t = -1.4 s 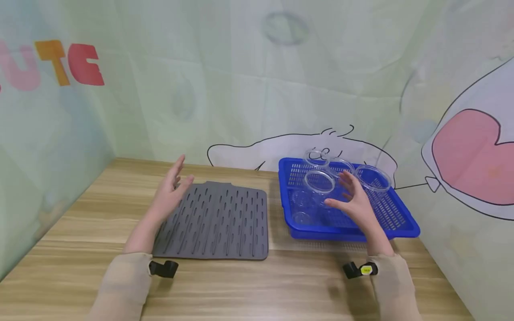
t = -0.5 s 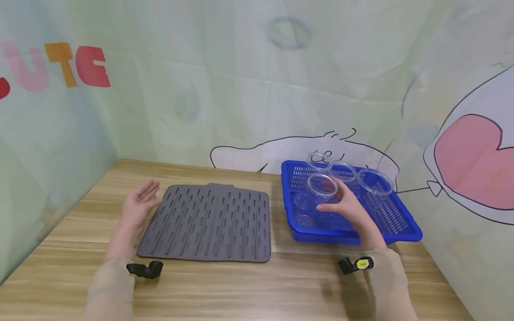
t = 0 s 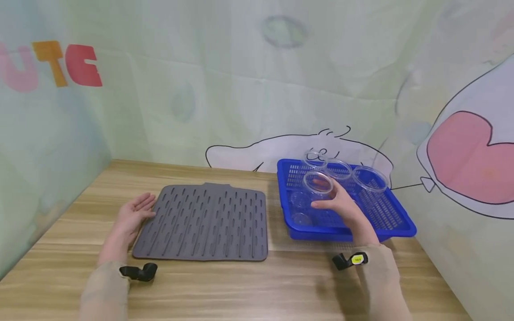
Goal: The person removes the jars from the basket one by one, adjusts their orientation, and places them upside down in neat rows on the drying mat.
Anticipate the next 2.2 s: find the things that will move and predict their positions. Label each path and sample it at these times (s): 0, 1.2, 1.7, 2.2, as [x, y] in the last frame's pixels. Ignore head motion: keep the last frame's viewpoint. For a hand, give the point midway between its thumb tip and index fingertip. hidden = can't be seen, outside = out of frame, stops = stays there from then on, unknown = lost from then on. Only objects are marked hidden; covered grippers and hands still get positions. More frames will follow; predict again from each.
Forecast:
tall clear plastic jar: [310, 201] [316, 191] [322, 173] [293, 153]
left hand: [146, 200] [143, 202] [146, 180] [163, 173]
right hand: [304, 189] [308, 180] [308, 158] [276, 145]

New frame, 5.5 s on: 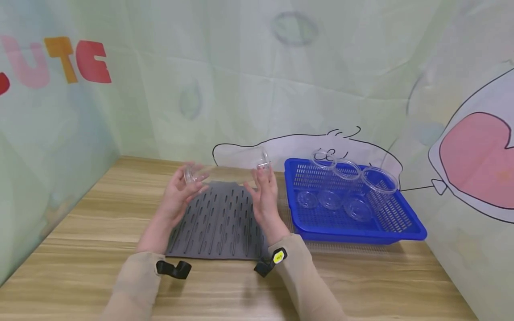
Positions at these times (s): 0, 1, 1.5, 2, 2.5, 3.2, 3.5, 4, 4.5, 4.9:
tall clear plastic jar: [226, 165] [235, 169] [234, 168] [226, 166] [212, 169] [187, 174] [184, 175] stops
left hand: [191, 172] [200, 176] [181, 173] [160, 181] [153, 194] [152, 202] stops
right hand: [255, 166] [254, 164] [250, 156] [239, 147] [216, 151] [179, 158] [174, 159] [171, 156] [172, 156] [179, 151]

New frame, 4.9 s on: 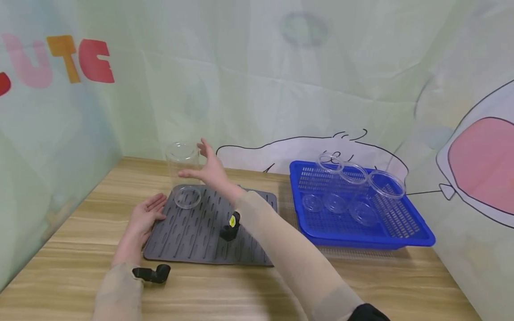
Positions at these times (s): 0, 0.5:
right hand: [183, 153] [219, 129]

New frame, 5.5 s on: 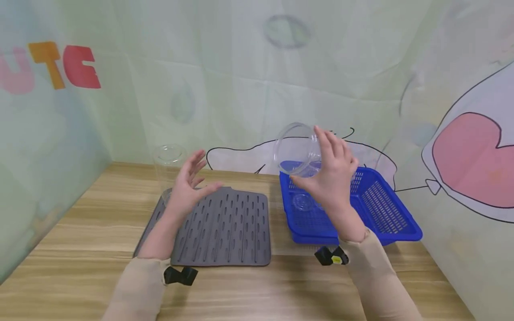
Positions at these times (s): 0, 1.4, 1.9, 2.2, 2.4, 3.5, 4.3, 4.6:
wide clear plastic jar: [313, 158] [275, 176] [266, 167] [267, 165] [269, 164] [256, 162] [228, 174] [221, 177]
left hand: [203, 166] [241, 174] [230, 173] [230, 174] [233, 175] [171, 156] [140, 188] [141, 200]
right hand: [292, 152] [246, 183] [301, 155] [303, 162] [293, 166] [276, 153] [235, 160] [225, 165]

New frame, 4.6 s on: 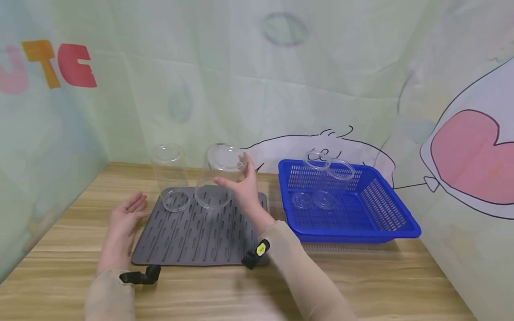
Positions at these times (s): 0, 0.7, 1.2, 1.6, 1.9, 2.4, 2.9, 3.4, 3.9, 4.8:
wide clear plastic jar: [220, 177] [212, 183] stops
left hand: [139, 200] [143, 209] stops
right hand: [223, 164] [210, 171] [206, 171] [209, 168] [219, 158] [281, 137] [340, 147] [339, 165] [328, 177] [325, 176]

